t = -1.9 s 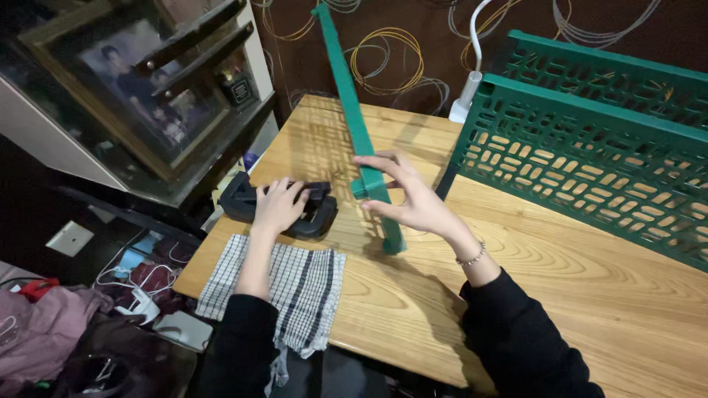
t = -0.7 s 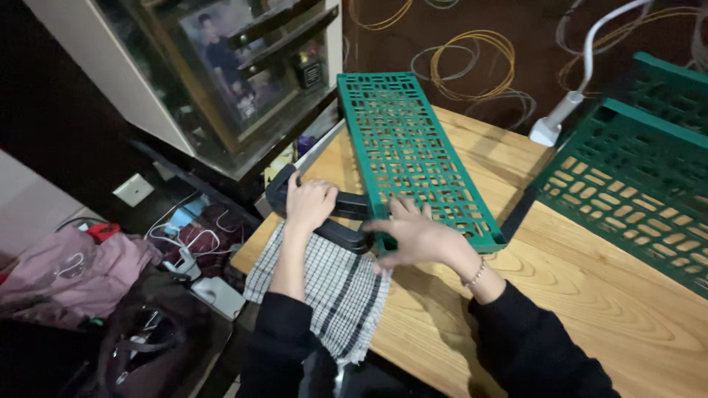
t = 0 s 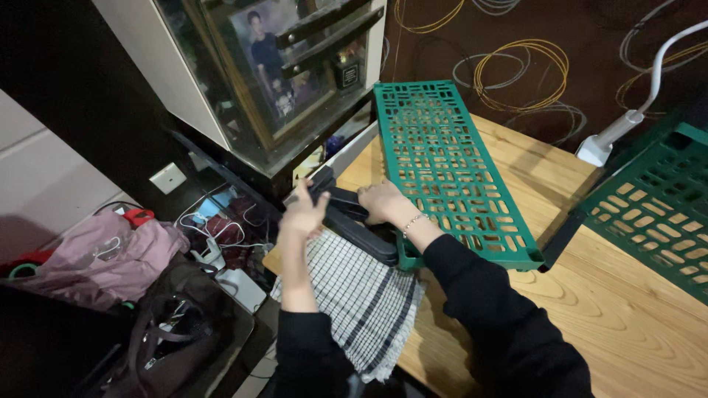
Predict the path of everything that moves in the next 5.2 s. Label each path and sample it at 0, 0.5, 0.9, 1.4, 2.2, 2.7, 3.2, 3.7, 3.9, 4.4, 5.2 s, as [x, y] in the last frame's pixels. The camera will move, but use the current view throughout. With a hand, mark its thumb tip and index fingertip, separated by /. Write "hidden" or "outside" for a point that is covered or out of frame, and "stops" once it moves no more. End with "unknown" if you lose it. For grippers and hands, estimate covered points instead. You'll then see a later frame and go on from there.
bunch of black plastic handles and tubes: [345, 212] [347, 188] [353, 173] [444, 175] [464, 227] [468, 220] [523, 201] [520, 191] [524, 187] [526, 178] [526, 178]
black-and-white checked cloth: [356, 296] [356, 296] [356, 296] [356, 296] [356, 296] [356, 296] [356, 296] [356, 296] [356, 296] [356, 296] [318, 263]
left hand: [326, 193]/[306, 181] [333, 174]/[298, 157] [339, 153]/[331, 141] [440, 150]/[424, 132] [459, 202]/[444, 182] [454, 192]/[439, 180] [498, 184]/[483, 162] [498, 220]/[489, 195] [501, 232]/[500, 199] [486, 166]/[486, 158] [305, 242]/[292, 221]
right hand: [369, 225]/[365, 198] [350, 205]/[365, 185] [348, 185]/[357, 167] [437, 191]/[451, 159] [455, 240]/[475, 225] [460, 235]/[481, 222] [517, 208]/[517, 214] [513, 195]/[560, 171] [522, 195]/[537, 174] [502, 195]/[511, 175] [358, 303]/[352, 282]

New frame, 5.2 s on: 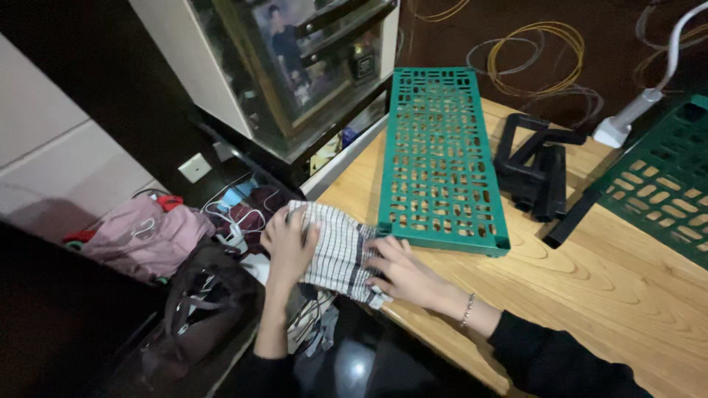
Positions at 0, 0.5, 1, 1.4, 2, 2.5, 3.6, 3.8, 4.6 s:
black-and-white checked cloth: [332, 249] [338, 257] [490, 258] [672, 341] [700, 354] stops
black square plastic tube: [571, 219] [571, 219] [571, 219] [571, 219] hidden hidden [557, 267] [557, 268] [566, 241]
left hand: [319, 227]/[307, 207] [326, 258]/[322, 244] [446, 269]/[447, 231] [627, 332]/[654, 293] [577, 229]/[574, 203] [570, 235]/[572, 205] [591, 232]/[571, 220] [590, 233]/[568, 222] [586, 203]/[557, 205]
right hand: [370, 285]/[365, 265] [345, 248]/[337, 236] [480, 261]/[479, 234] [685, 322]/[693, 291] [606, 252]/[621, 224] [603, 253]/[625, 226] [606, 253]/[605, 229] [606, 254]/[600, 230] [602, 240]/[607, 221]

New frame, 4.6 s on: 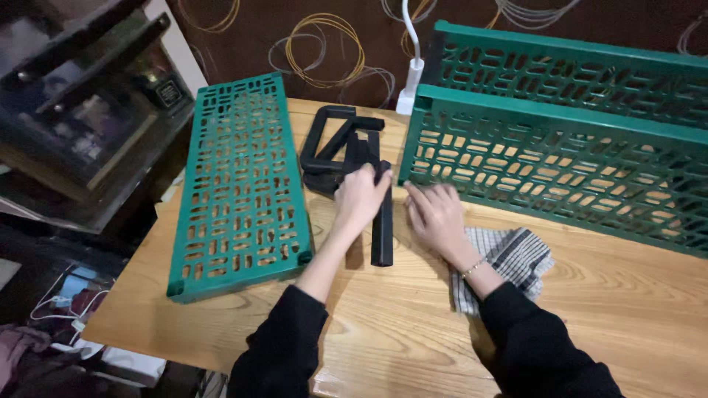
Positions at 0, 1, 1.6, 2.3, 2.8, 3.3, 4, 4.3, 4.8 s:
green perforated shelf panel: [559, 166] [559, 166] [571, 174] [613, 190] [621, 186] [624, 192] [612, 194] [591, 197] [582, 196]
green shelf panel with black posts: [570, 72] [570, 72] [570, 72] [558, 106] stops
black square plastic tube: [382, 216] [353, 168] [359, 166] stops
left hand: [390, 173]/[372, 181] [351, 215]/[336, 183] [373, 216]/[367, 189] [424, 176]/[444, 154] [437, 179]/[454, 163] [431, 178]/[448, 157] [404, 221]/[411, 208] [403, 252]/[421, 230] [409, 250]/[426, 232]
right hand: [409, 202]/[407, 185] [355, 171]/[359, 155] [430, 120]/[453, 96] [433, 182]/[459, 158] [440, 182]/[463, 170] [438, 193]/[454, 160] [439, 241]/[447, 213] [425, 269]/[414, 248] [435, 260]/[420, 246]

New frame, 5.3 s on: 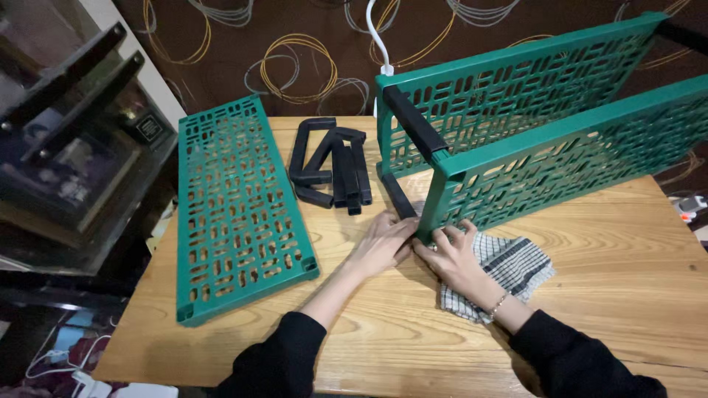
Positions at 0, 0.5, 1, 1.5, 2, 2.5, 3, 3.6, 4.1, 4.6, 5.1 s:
green perforated shelf panel: [570, 160] [565, 168] [559, 167] [570, 172] [566, 169] [568, 174] [573, 167] [523, 164] [496, 173] [505, 178] [519, 196]
green shelf panel with black posts: [514, 88] [515, 90] [501, 92] [504, 92] [504, 92] [516, 95] [541, 84] [520, 78] [502, 80] [518, 84] [553, 107]
left hand: [409, 248]/[422, 222] [405, 243]/[413, 223] [383, 225]/[383, 212] [381, 220]/[378, 212] [408, 242]/[390, 215] [396, 227]/[372, 190] [390, 199]/[361, 162] [586, 233]/[601, 197] [583, 219]/[615, 186] [595, 245]/[625, 211] [617, 287]/[664, 252]
right hand: [431, 256]/[415, 243] [422, 270]/[412, 260] [411, 273]/[397, 257] [419, 271]/[407, 248] [460, 221]/[462, 204] [461, 218]/[439, 193] [466, 215]/[452, 190] [648, 209]/[663, 189] [673, 198]/[699, 180] outside outside

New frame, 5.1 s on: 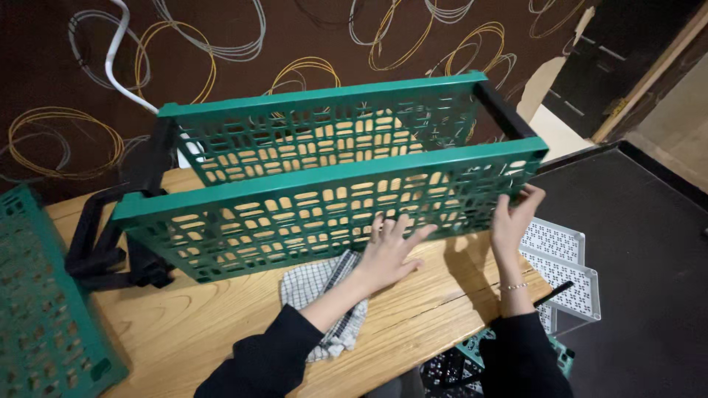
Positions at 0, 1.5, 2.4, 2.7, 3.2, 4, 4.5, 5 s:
green perforated shelf panel: [337, 210] [308, 197] [300, 209] [284, 216] [292, 210] [259, 235] [228, 191] [139, 243]
green shelf panel with black posts: [326, 130] [375, 124] [372, 132] [366, 135] outside stops
left hand: [422, 262]/[434, 226] [496, 211]/[481, 185] [485, 261]/[470, 249] [466, 273]/[449, 259] [453, 280]/[441, 224] [323, 276]/[295, 241] [289, 264]/[249, 239] [188, 344]/[119, 341]
right hand: [505, 194]/[521, 185] [488, 205]/[484, 181] [479, 198]/[477, 172] [480, 195]/[474, 171] [440, 249]/[441, 219] [342, 260]/[322, 220] [344, 238]/[348, 192] [275, 242]/[274, 203]

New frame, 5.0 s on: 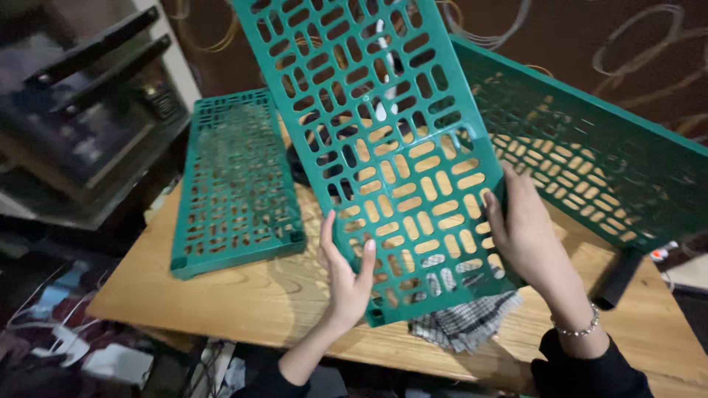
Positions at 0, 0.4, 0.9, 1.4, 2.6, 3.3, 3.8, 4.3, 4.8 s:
green perforated shelf panel: [382, 149] [284, 144] [216, 149] [222, 161] [202, 161] [201, 163] [203, 167] [211, 169] [214, 174]
left hand: [369, 243]/[329, 213] [264, 231]/[232, 197] [190, 206]/[170, 181] [193, 207]/[175, 188] [208, 269]/[180, 236] [206, 270]/[174, 238] [220, 239]/[215, 221] [225, 239]/[219, 226] [271, 244]/[263, 228]
right hand: [486, 197]/[499, 165] [364, 187]/[373, 171] [279, 174]/[285, 168] [279, 181]/[285, 178] [233, 242]/[227, 215] [232, 274]/[215, 231] [240, 272]/[224, 231] [246, 270]/[230, 230] [288, 262]/[271, 227]

